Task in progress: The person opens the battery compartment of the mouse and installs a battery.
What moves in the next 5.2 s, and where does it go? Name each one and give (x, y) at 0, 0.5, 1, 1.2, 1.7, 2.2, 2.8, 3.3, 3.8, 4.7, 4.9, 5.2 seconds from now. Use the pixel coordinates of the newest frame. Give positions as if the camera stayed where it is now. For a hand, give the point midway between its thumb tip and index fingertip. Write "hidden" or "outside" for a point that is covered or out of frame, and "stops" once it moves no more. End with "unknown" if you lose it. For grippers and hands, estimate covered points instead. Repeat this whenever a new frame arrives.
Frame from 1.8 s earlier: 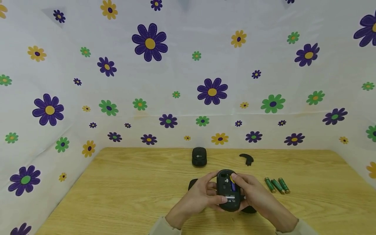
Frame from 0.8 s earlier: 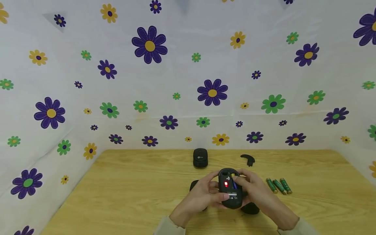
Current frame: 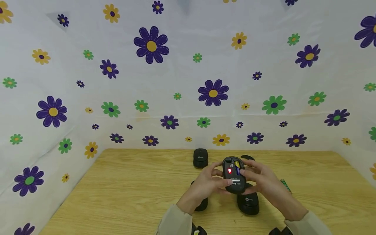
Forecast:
black wireless mouse with red sensor light: (234, 175) (236, 170) (237, 163) (236, 161) (237, 158) (237, 157) (235, 158) (236, 159) stops
left hand: (228, 169) (230, 164) (230, 158) (230, 157) (231, 155) (230, 155) (229, 157) (231, 158) (231, 156) (210, 146) (206, 147) (202, 147)
right hand: (239, 164) (242, 160) (242, 154) (241, 153) (243, 153) (243, 154) (241, 158) (243, 158) (246, 156) (234, 149) (229, 148) (224, 149)

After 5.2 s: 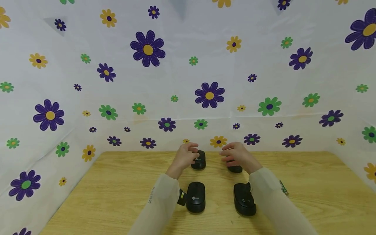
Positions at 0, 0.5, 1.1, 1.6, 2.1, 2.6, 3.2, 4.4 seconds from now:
left hand: (200, 149) (193, 151) (190, 155) (190, 155) (191, 155) (195, 156) (193, 153) (195, 152)
right hand: (221, 151) (210, 152) (204, 152) (206, 153) (203, 153) (202, 155) (202, 153) (205, 152)

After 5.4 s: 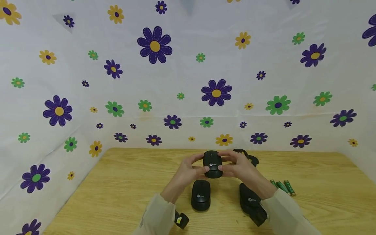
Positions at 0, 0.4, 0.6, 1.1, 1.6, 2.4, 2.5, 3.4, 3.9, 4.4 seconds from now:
black wireless mouse: (213, 164) (218, 171) (220, 173) (228, 184) (232, 188) (232, 191) (231, 190) (230, 192) (233, 196) (234, 197)
left hand: (207, 160) (212, 165) (214, 168) (221, 178) (225, 181) (226, 186) (226, 185) (225, 179) (228, 184) (228, 185)
right hand: (218, 159) (223, 165) (225, 167) (235, 177) (238, 181) (237, 181) (237, 182) (236, 180) stops

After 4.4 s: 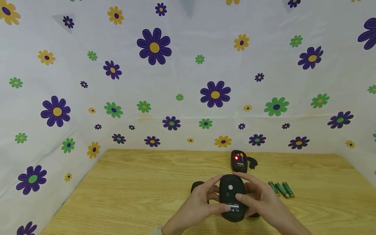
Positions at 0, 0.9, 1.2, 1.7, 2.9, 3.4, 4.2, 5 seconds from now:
black wireless mouse: (233, 198) (233, 199) (233, 200) (234, 200) (228, 200) (226, 201) (221, 201) (221, 202)
black battery cover: (237, 183) (237, 184) (237, 182) (238, 181) (235, 159) (230, 155) (227, 153) (221, 157)
left hand: (227, 187) (228, 189) (228, 189) (228, 189) (223, 189) (221, 189) (217, 190) (216, 190)
right hand: (233, 181) (233, 184) (235, 184) (236, 181) (237, 159) (232, 155) (230, 152) (224, 155)

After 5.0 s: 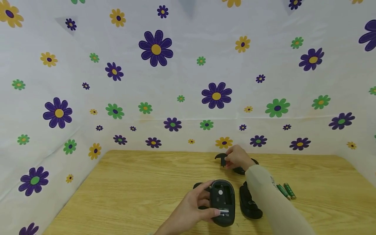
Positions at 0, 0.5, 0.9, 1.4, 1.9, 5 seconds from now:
black battery cover: (223, 158) (222, 161) (217, 163) stops
right hand: (225, 156) (225, 158) (224, 158) (231, 152) (245, 157) unknown

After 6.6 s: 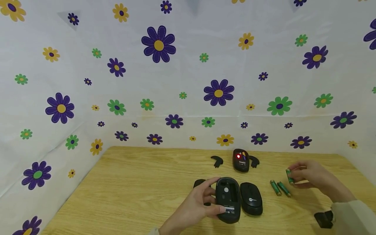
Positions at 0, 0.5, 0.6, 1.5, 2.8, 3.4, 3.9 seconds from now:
green AA battery: (290, 176) (283, 174) (280, 174) (264, 174) (251, 182) (244, 183) (242, 187)
right hand: (286, 170) (280, 169) (277, 169) (262, 169) (249, 174) (243, 174) (241, 179)

